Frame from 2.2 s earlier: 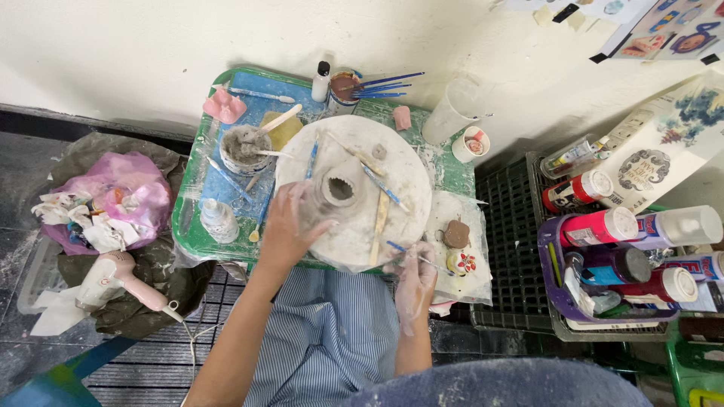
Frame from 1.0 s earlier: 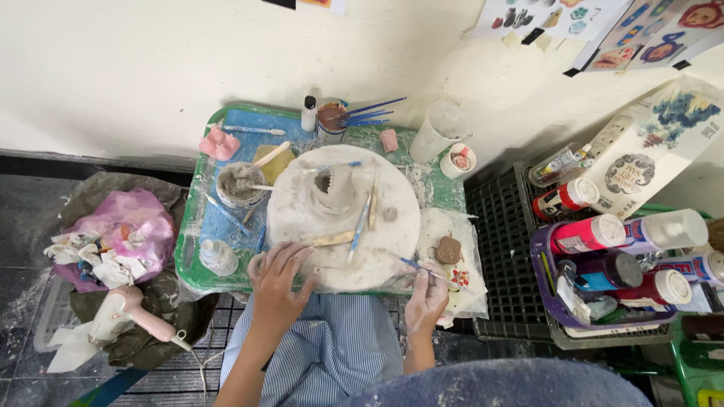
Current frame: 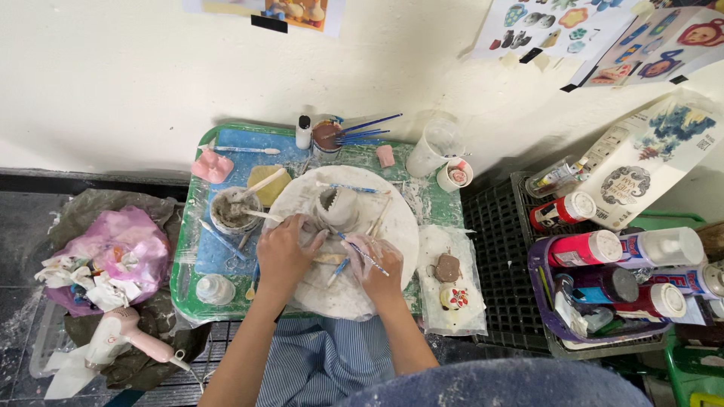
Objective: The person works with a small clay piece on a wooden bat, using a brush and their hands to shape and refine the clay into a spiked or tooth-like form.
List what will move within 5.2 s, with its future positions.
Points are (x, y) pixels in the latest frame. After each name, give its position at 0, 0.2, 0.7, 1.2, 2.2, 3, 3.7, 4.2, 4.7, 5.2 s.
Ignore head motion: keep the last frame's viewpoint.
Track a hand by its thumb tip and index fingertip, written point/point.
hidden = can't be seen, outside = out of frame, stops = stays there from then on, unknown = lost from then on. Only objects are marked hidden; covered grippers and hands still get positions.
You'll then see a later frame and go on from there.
thin blue brush: (362, 253) (364, 257) (405, 267) (395, 275) hidden (397, 271) stops
small gray clay lump: (382, 249) (382, 249) (382, 249) (382, 249) (382, 249) (382, 249) (390, 235) (388, 230) (384, 224) (384, 224)
left hand: (324, 235)/(305, 224) (325, 235)/(306, 224) (325, 236)/(307, 228) (312, 258)/(305, 244) (308, 278)/(304, 258) (312, 276)/(308, 260) (318, 280)/(314, 266) (315, 278)/(311, 263) (314, 278)/(310, 263) (330, 286)/(328, 271)
right hand: (346, 245)/(352, 239) (354, 249)/(358, 241) (404, 260)/(402, 258) (404, 249)/(401, 260) (392, 234)/(397, 233) (400, 250)/(399, 243) (391, 230)/(394, 223) (396, 229)/(397, 224) (397, 222)/(396, 220) (369, 267)/(366, 260)

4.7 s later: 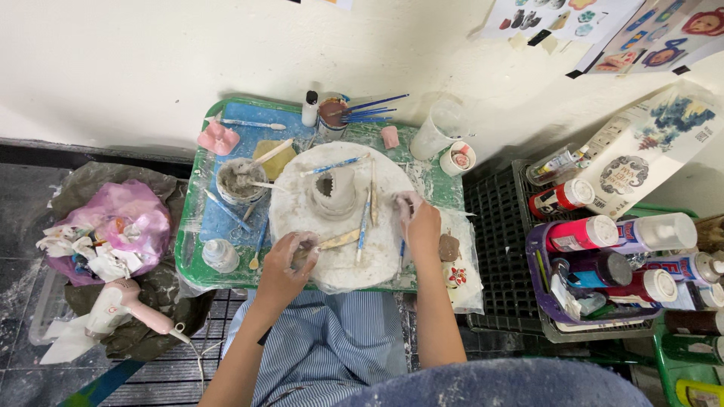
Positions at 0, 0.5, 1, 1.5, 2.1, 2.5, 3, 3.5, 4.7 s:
left hand: (316, 252)/(312, 236) (331, 260)/(330, 245) (336, 253)/(337, 248) (347, 252)/(349, 245) (311, 243)/(310, 230) (322, 255)/(321, 238) (321, 259)/(321, 239) (390, 328)/(387, 314) (316, 244)/(315, 230)
right hand: (399, 200)/(399, 198) (370, 243)/(367, 236) (347, 258)/(346, 246) (365, 250)/(363, 239) (377, 252)/(375, 246) (360, 255)/(363, 248) (404, 243)/(402, 230) (413, 327)/(414, 328) (432, 191)/(424, 180)

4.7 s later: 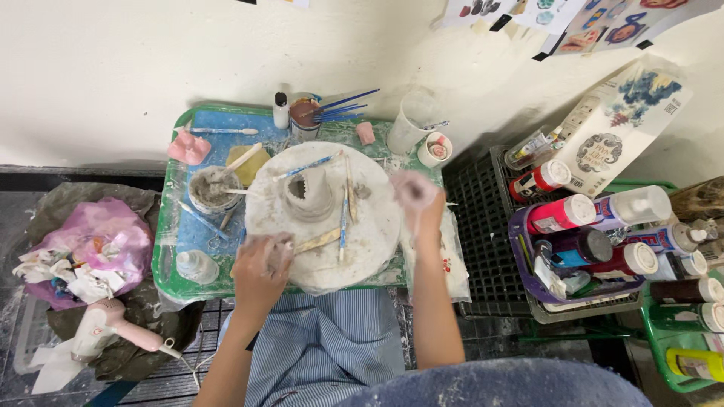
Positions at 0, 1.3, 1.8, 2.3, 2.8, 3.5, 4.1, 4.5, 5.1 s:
blue-handled sculpting tool: (343, 223) (338, 214) (380, 237) (360, 189) stops
flat wooden modeling knife: (315, 242) (271, 248) (309, 254) (323, 221) stops
left hand: (290, 251)/(287, 237) (274, 257)/(268, 246) (314, 257)/(306, 256) (333, 277)/(325, 256) (295, 264)/(293, 251) (300, 264)/(299, 251) (303, 264)/(299, 254) (304, 264)/(298, 250) (304, 261)/(299, 247)
right hand: (404, 188)/(395, 178) (338, 242)/(339, 235) (378, 234)/(380, 227) (376, 233)/(373, 230) (318, 261)/(319, 256) (319, 262)/(317, 248) (318, 262)/(314, 249) (320, 258)/(319, 251) (319, 255)/(316, 247)

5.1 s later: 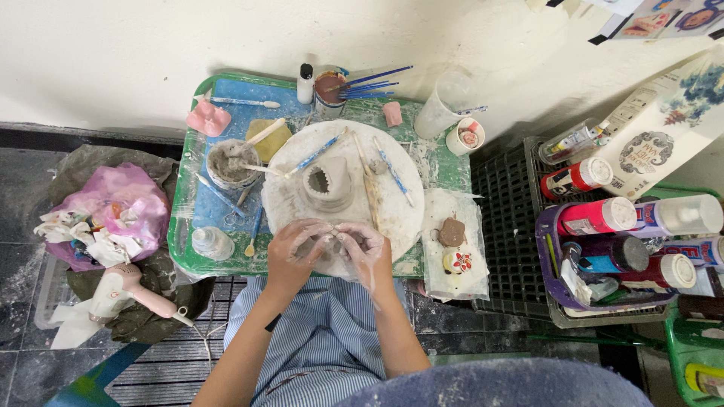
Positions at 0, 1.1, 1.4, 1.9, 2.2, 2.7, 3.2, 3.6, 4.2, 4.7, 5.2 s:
left hand: (326, 242)/(322, 227) (327, 238)/(324, 225) (324, 229)/(314, 210) (327, 214)/(308, 203) (328, 211)/(310, 206) (327, 212)/(309, 208) (328, 211)/(310, 207) (327, 212)/(311, 209) (326, 209)/(308, 209) (328, 208)/(306, 203) (329, 210)/(306, 202)
right hand: (341, 237)/(338, 229) (342, 233)/(341, 226) (348, 221)/(349, 213) (342, 211)/(345, 206) (341, 209)/(348, 206) (338, 213)/(343, 204) (340, 211)/(344, 202) (339, 211)/(340, 203) (341, 207)/(353, 201) stops

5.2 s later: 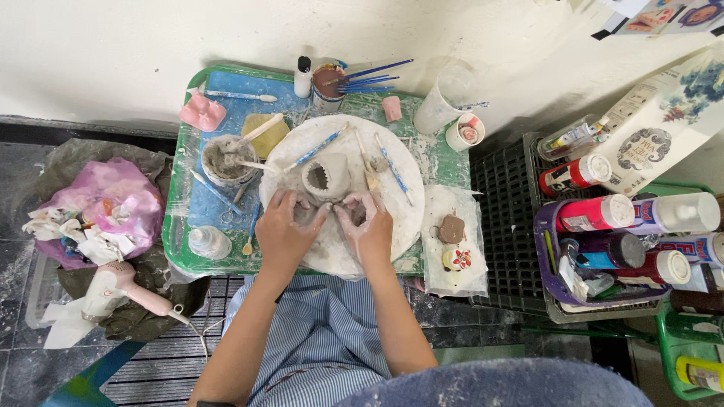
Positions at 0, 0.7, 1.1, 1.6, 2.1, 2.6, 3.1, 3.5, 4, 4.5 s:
right hand: (338, 209)/(349, 202) (333, 205)/(352, 210) (335, 206)/(351, 208) (335, 206)/(351, 207) (333, 207)/(351, 208) (331, 207)/(353, 209) (334, 206)/(353, 205) (333, 208)/(352, 204) (353, 209)/(365, 203) (342, 206)/(359, 199)

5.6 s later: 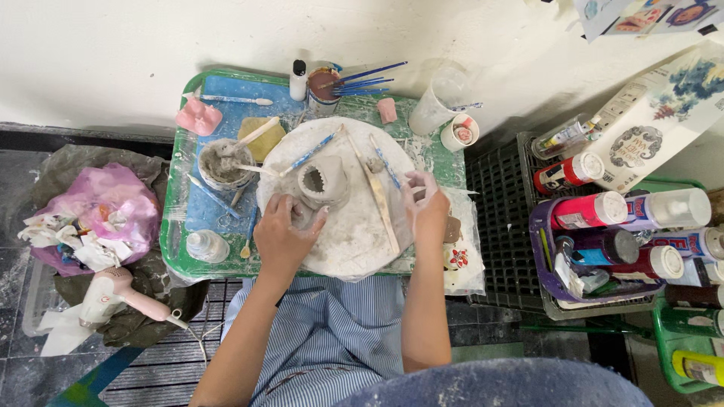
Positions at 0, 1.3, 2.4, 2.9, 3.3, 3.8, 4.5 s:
blue-handled sculpting tool: (388, 168) (365, 221) (368, 218) (375, 213) (373, 217) (378, 215) (386, 215)
right hand: (403, 185)/(408, 174) (355, 217)/(354, 215) (359, 215)/(351, 211) (368, 207)/(361, 204) (367, 212)/(360, 209) (372, 210)/(364, 208) (380, 207)/(370, 206)

